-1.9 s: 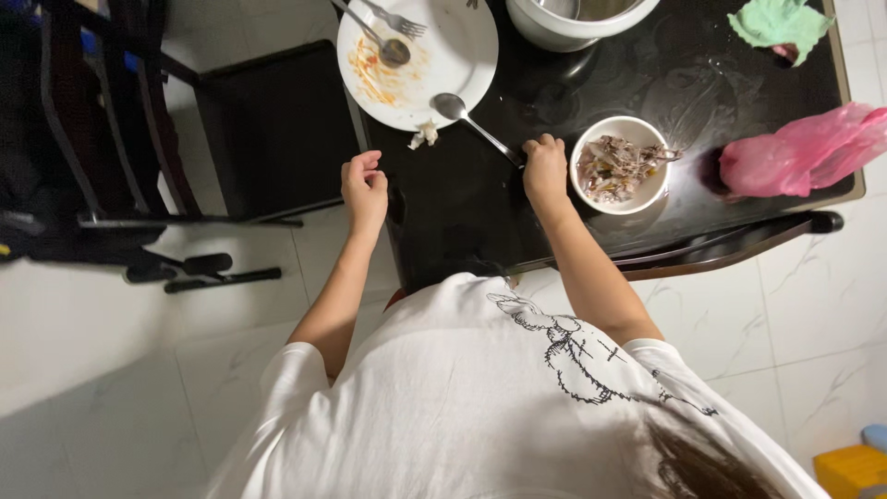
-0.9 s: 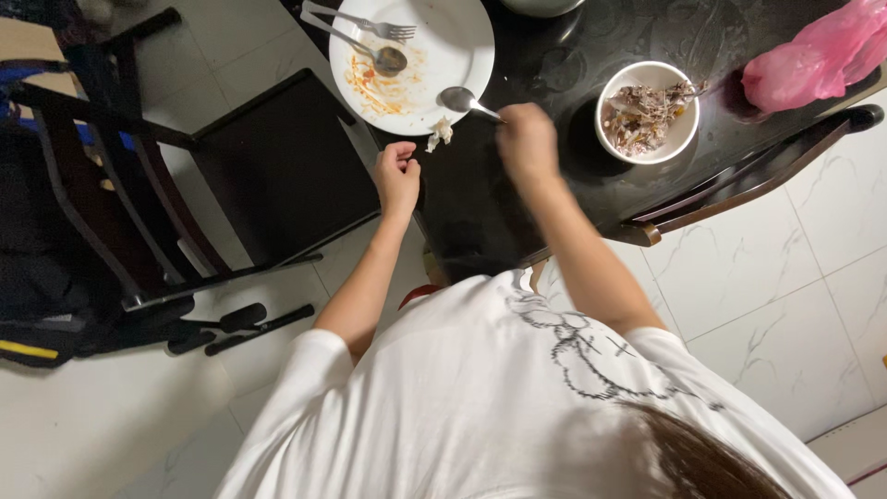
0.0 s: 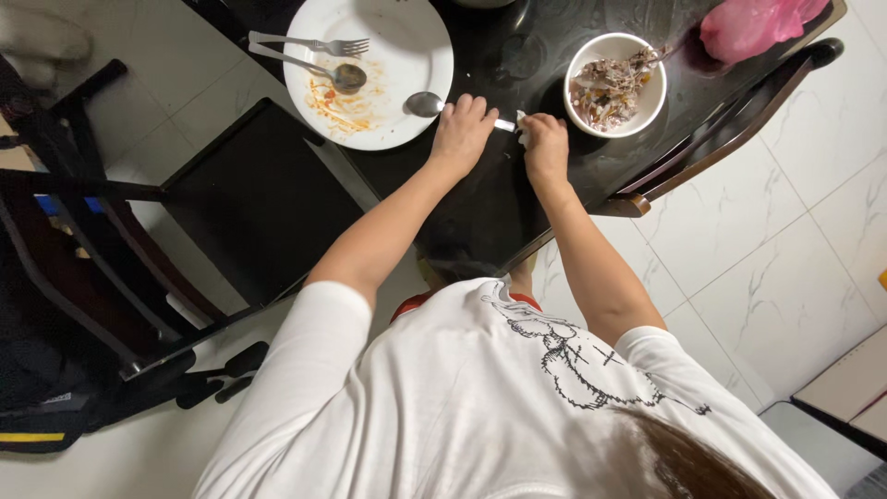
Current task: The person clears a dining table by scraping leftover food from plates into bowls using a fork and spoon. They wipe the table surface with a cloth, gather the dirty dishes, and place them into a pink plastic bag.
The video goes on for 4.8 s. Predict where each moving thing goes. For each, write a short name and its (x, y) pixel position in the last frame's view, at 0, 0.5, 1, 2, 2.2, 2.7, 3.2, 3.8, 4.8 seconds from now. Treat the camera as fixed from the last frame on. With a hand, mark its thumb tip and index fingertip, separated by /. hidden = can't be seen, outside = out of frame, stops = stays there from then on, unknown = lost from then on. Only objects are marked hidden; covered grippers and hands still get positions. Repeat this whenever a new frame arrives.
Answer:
metal spoon: (460, 114) (439, 138) (418, 139) (399, 123) (401, 123) (392, 129) (384, 105) (468, 124) (451, 79)
metal fork: (310, 43) (310, 43) (310, 43) (310, 43) (310, 43) (310, 43) (310, 43) (310, 43) (326, 63)
crumpled white tissue scrap: (523, 128) (507, 137) (477, 107) (578, 96) (501, 83) (546, 99) (593, 115) hidden hidden
left hand: (483, 128)/(493, 116) (447, 162)/(455, 161) (420, 168)/(428, 163) (400, 152)/(392, 134) (400, 154)/(392, 136) (386, 162)/(380, 141) (373, 145)/(378, 127) (451, 168)/(452, 151) (294, 37)/(303, 47)
right hand: (533, 132)/(522, 119) (511, 163)/(501, 131) (478, 114)/(477, 107) (577, 83)/(588, 85) (499, 83)/(507, 76) (474, 108)/(470, 103) (606, 101)/(602, 89) (448, 145)/(441, 156) (430, 108)/(452, 97)

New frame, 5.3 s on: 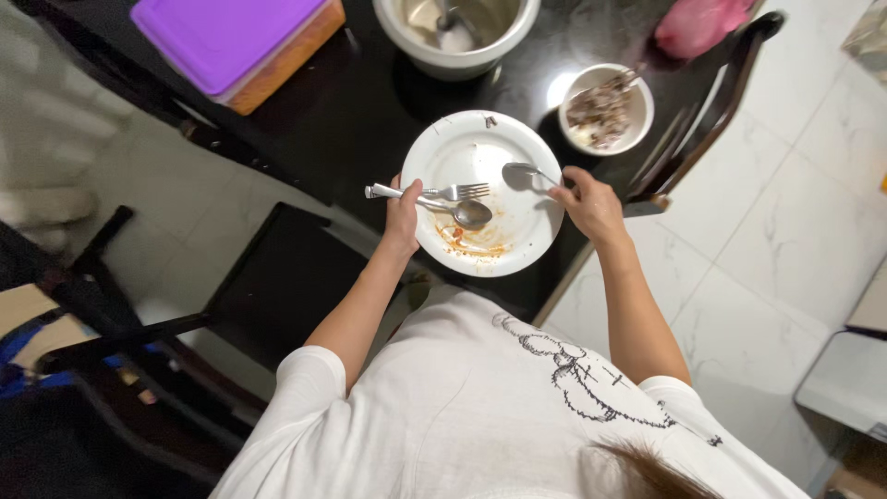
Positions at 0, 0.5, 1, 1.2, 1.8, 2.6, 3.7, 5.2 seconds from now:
white dinner plate: (482, 193) (577, 184) (600, 180) (616, 188) (595, 194) (613, 187) (447, 175) (469, 189)
metal spoon: (538, 175) (560, 129) (610, 105) (586, 100) (645, 117) (640, 109) (613, 134) (510, 219)
metal fork: (431, 193) (533, 175) (561, 177) (578, 182) (556, 202) (575, 189) (431, 229) (451, 232)
metal spoon: (435, 205) (521, 187) (541, 188) (556, 194) (536, 209) (551, 198) (422, 227) (453, 234)
left hand: (419, 183)/(417, 170) (520, 163)/(514, 150) (542, 163)/(531, 150) (560, 167)/(554, 155) (534, 189)/(523, 173) (553, 176)/(538, 161) (408, 237)/(405, 220) (435, 235)/(437, 229)
right hand: (555, 194)/(569, 176) (600, 149)/(589, 137) (651, 119)/(642, 108) (627, 104)/(615, 101) (673, 124)/(661, 111) (675, 115)/(663, 107) (638, 159)/(631, 150) (528, 109)/(529, 107)

